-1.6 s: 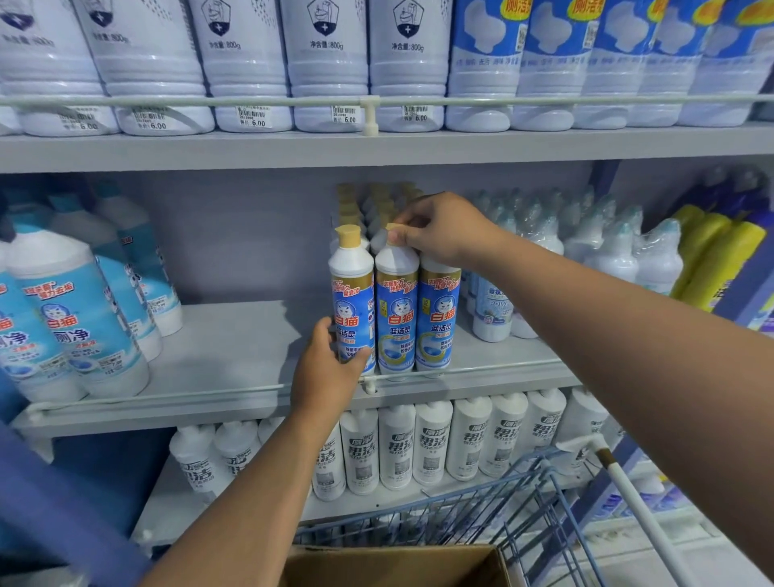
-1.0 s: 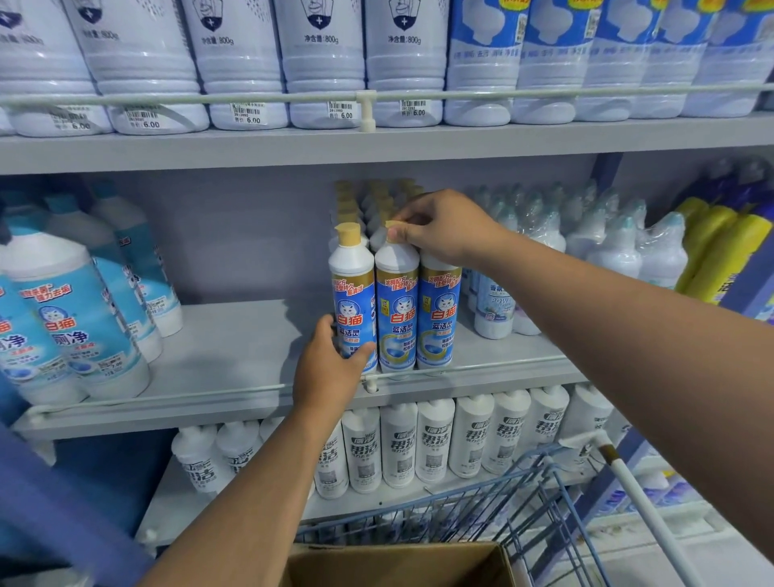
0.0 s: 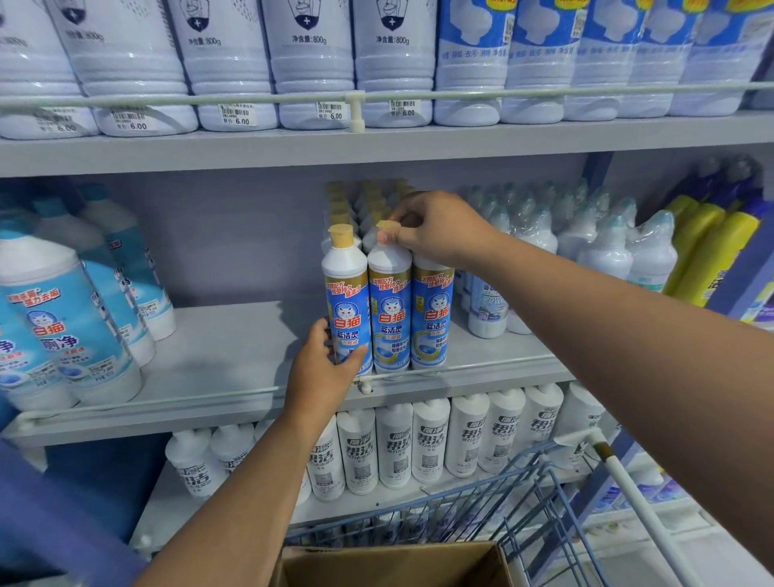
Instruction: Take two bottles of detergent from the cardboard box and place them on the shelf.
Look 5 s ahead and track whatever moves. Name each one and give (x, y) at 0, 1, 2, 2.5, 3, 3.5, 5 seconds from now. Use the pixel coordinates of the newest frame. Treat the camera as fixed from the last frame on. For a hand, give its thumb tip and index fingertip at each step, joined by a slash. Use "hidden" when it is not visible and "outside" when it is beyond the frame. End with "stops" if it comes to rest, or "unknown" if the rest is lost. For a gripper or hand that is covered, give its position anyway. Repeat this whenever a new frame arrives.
blue detergent bottle with yellow cap: hidden outside outside outside outside outside (198, 430)
blue detergent bottle with yellow cap: hidden outside outside outside outside outside (292, 456)
left hand: (365, 348)/(345, 324) (359, 413)/(331, 375) outside outside outside outside (234, 419)/(240, 405)
right hand: (378, 230)/(393, 225) (443, 375)/(452, 329) outside outside outside outside (296, 446)/(324, 432)

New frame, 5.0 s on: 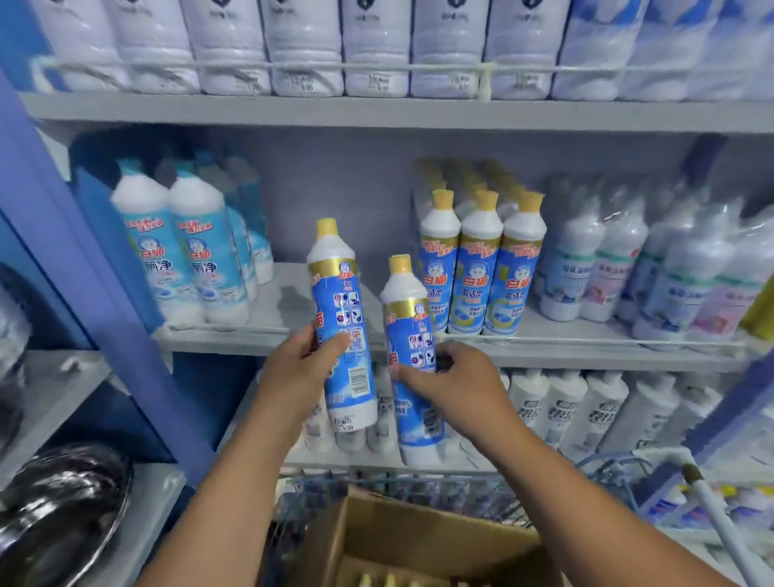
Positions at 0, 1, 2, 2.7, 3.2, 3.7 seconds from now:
blue detergent bottle with yellow cap: (341, 327) (328, 232) (347, 217) (354, 214) (358, 210) (363, 212)
blue detergent bottle with yellow cap: (412, 357) (372, 235) (381, 218) (384, 214) (390, 212) (394, 213)
left hand: (345, 339)/(350, 329) (347, 266)/(333, 251) (357, 255)/(344, 240) (363, 261)/(350, 255) (366, 254)/(350, 253) (366, 253)/(354, 249)
right hand: (395, 368)/(414, 364) (362, 259)/(373, 255) (369, 244)/(389, 237) (373, 252)/(393, 245) (381, 253)/(405, 242) (383, 255)/(404, 247)

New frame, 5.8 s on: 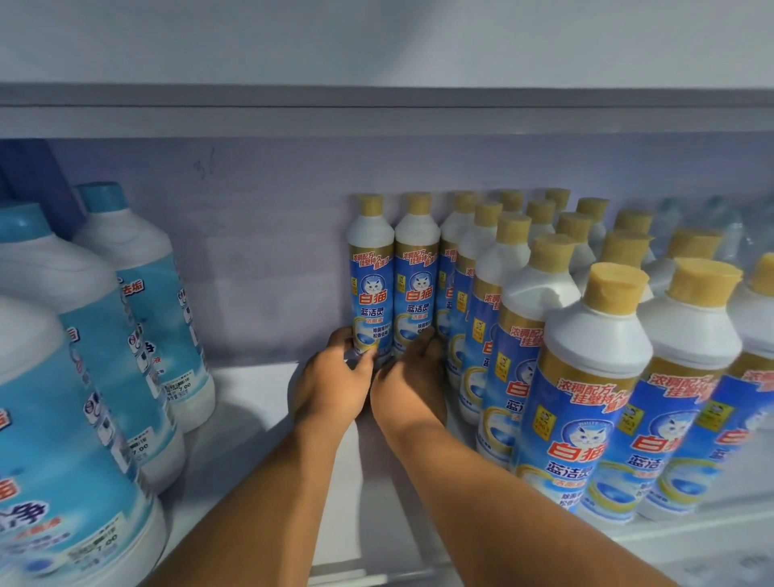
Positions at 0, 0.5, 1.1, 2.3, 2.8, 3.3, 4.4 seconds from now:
left hand: (372, 345)/(357, 333) (355, 402)/(334, 376) outside outside outside outside outside
right hand: (390, 351)/(420, 325) (368, 418)/(403, 367) outside outside outside outside outside

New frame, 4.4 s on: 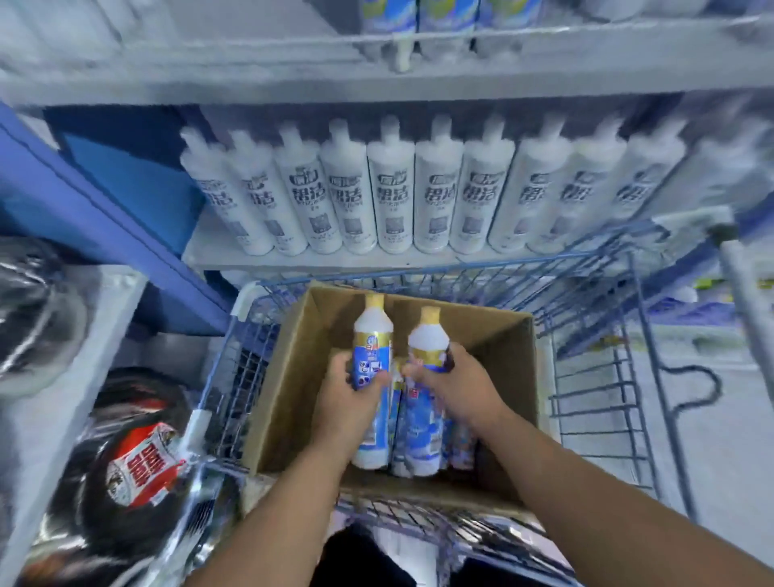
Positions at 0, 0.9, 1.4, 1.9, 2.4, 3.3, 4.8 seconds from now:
blue detergent bottle with yellow cap: (373, 379) outside outside outside outside outside outside
blue detergent bottle with yellow cap: (424, 390) outside outside outside outside outside outside
left hand: (386, 375)/(367, 362) outside outside outside outside outside outside
right hand: (403, 367)/(423, 354) outside outside outside outside outside outside

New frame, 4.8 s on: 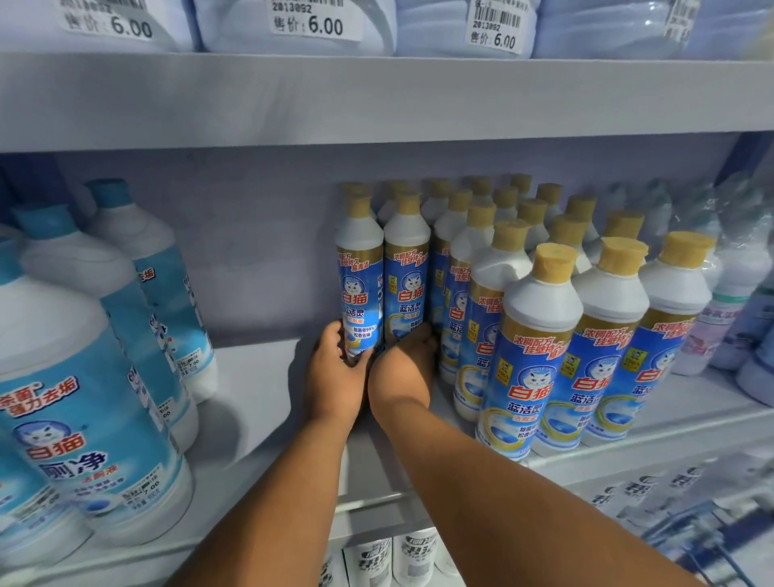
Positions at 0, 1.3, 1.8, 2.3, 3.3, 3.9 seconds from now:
blue detergent bottle with yellow cap: (360, 281) (354, 265) stops
left hand: (370, 347)/(347, 323) (421, 322)/(381, 276) (430, 296)/(390, 291) (427, 308)/(393, 288) outside/(578, 571) outside
right hand: (390, 338)/(425, 324) (480, 203)/(461, 203) (476, 203)/(476, 203) (484, 204)/(480, 211) outside outside

